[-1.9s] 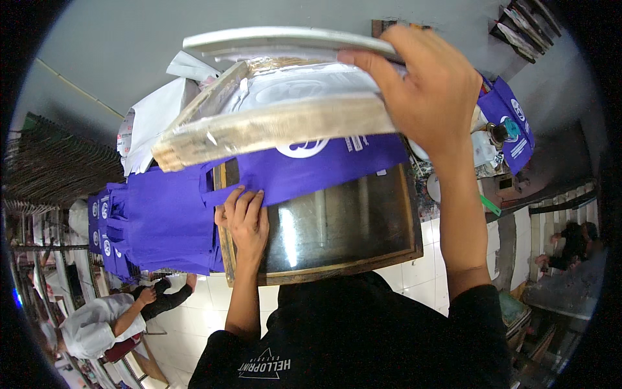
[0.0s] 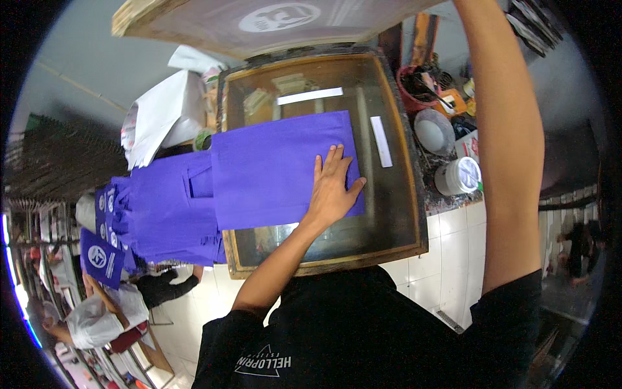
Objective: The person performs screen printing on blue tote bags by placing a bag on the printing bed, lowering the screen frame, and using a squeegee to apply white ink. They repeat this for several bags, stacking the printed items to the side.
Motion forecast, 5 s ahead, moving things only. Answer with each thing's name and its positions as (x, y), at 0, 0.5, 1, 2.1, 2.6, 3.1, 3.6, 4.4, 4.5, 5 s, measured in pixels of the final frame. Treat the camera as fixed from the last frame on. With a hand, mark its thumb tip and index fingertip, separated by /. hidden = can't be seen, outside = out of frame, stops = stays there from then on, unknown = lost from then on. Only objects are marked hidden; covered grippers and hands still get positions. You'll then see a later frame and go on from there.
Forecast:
wooden screen printing frame: (277, 18) (280, 19) (283, 20) (315, 135) (316, 133) (317, 134) (317, 134) (317, 134) (317, 134) (309, 113)
metal squeegee: hidden hidden hidden (313, 186) (308, 128) (308, 87) (308, 106) (318, 197) (319, 198) (296, 141)
blue tote bag: (287, 170) (305, 155) (305, 154) (231, 159) (231, 159) (231, 159) (231, 159) (231, 159) (231, 159) (251, 204)
left hand: (357, 177)/(349, 157) (370, 138)/(361, 109) (372, 133)/(357, 105) (313, 224)/(319, 230) (315, 229)/(319, 240) (308, 218)/(322, 216) (287, 110)/(278, 105) (293, 214)/(286, 198) (295, 219)/(279, 190) (271, 197)/(220, 176)
right hand: outside outside outside (342, 190)/(367, 184) (324, 130)/(344, 119) (321, 93)/(338, 76) (319, 112)/(340, 101) (338, 203)/(353, 192) (341, 204)/(353, 193) (359, 151)/(375, 134)

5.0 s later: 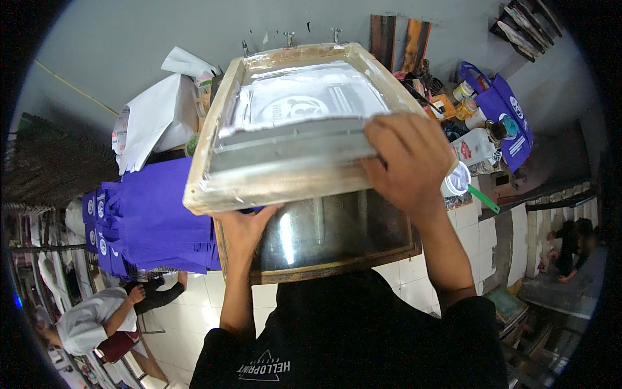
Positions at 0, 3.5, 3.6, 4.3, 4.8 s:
wooden screen printing frame: (306, 119) hidden (278, 23) (311, 142) (309, 142)
metal squeegee: (296, 146) hidden hidden (312, 191) (303, 147)
blue tote bag: (165, 214) (295, 158) (295, 158) (229, 168) (229, 168)
left hand: (267, 202)/(216, 181) (368, 142)/(353, 111) (368, 141)/(353, 110) (309, 228)/(316, 231) (312, 235)/(316, 241)

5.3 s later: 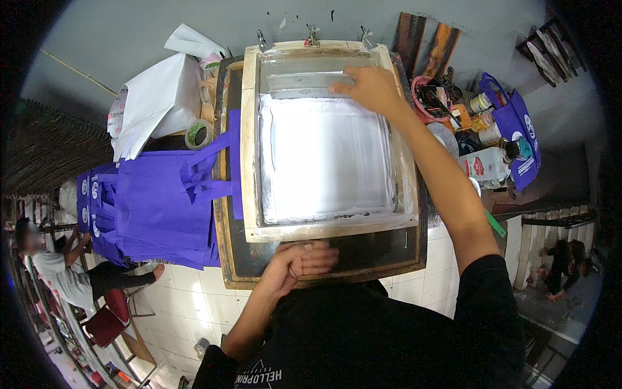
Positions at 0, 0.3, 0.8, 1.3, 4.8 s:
metal squeegee: (313, 83) (312, 91) (316, 136) (322, 210) hidden
blue tote bag: (163, 206) (163, 206) (163, 206) (163, 206) (291, 169)
left hand: (310, 249)/(325, 246) (290, 108)/(286, 88) (292, 141)/(285, 132) (292, 223)/(290, 210) (365, 162)/(357, 127)
right hand: (329, 90)/(349, 77) (323, 102)/(346, 89) (331, 143)/(356, 131) (343, 216)/(361, 204) unknown

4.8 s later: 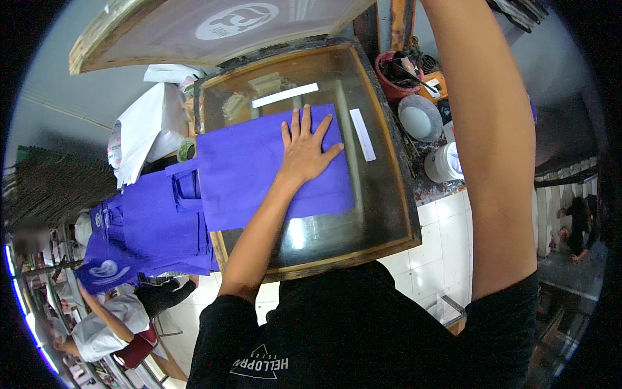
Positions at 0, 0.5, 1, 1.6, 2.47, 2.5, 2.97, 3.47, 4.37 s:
wooden screen printing frame: hidden hidden hidden (293, 139) (293, 135) (295, 135) (295, 135) (295, 135) (273, 117)
metal squeegee: hidden hidden hidden (291, 193) (271, 81) (273, 82) (279, 97) (292, 164) (252, 135)
blue tote bag: (274, 167) (287, 157) (287, 152) (217, 172) (217, 172) (217, 172) (217, 172) (217, 172) (248, 200)
left hand: (340, 147)/(326, 115) (356, 129)/(337, 99) (356, 119)/(328, 88) (298, 225)/(306, 229) (284, 229)/(308, 228) (286, 231)/(309, 231) (256, 105)/(249, 97) (265, 173)/(262, 168) (253, 198)/(204, 182)

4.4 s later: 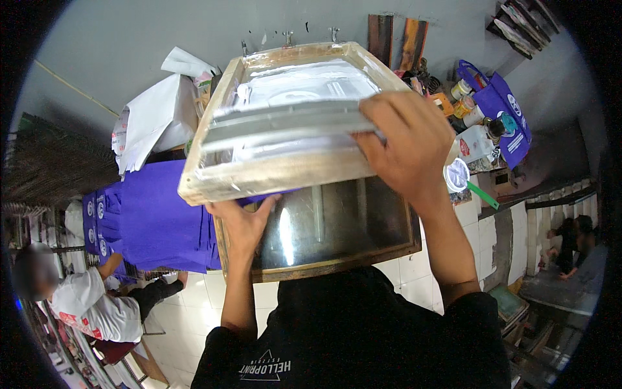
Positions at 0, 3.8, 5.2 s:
wooden screen printing frame: (303, 115) (282, 24) (309, 139)
metal squeegee: (292, 124) hidden (295, 96)
blue tote bag: (163, 214) (294, 158) (230, 166)
left hand: (265, 194)/(220, 173) (366, 136)/(348, 106) (306, 233)/(315, 233)
right hand: (354, 128)/(370, 117) outside (309, 101)/(326, 87)

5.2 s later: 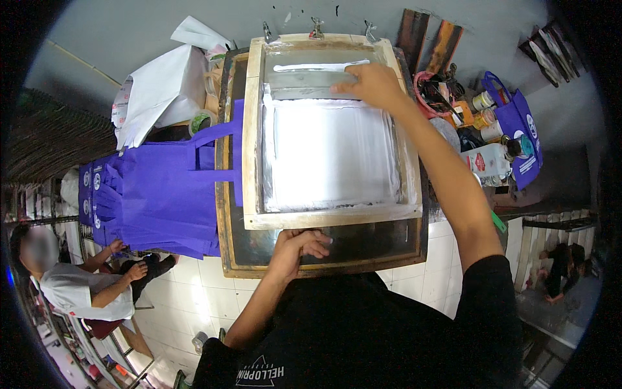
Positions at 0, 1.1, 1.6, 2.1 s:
metal squeegee: (316, 84) (320, 125) (323, 197) (324, 183)
left hand: (313, 232)/(322, 232) (297, 127)/(291, 121) (297, 210)/(293, 195) (276, 218)/(195, 193)
right hand: (331, 92)/(350, 78) (333, 133)/(357, 122) (343, 206)/(359, 194) (377, 193)/(388, 177)

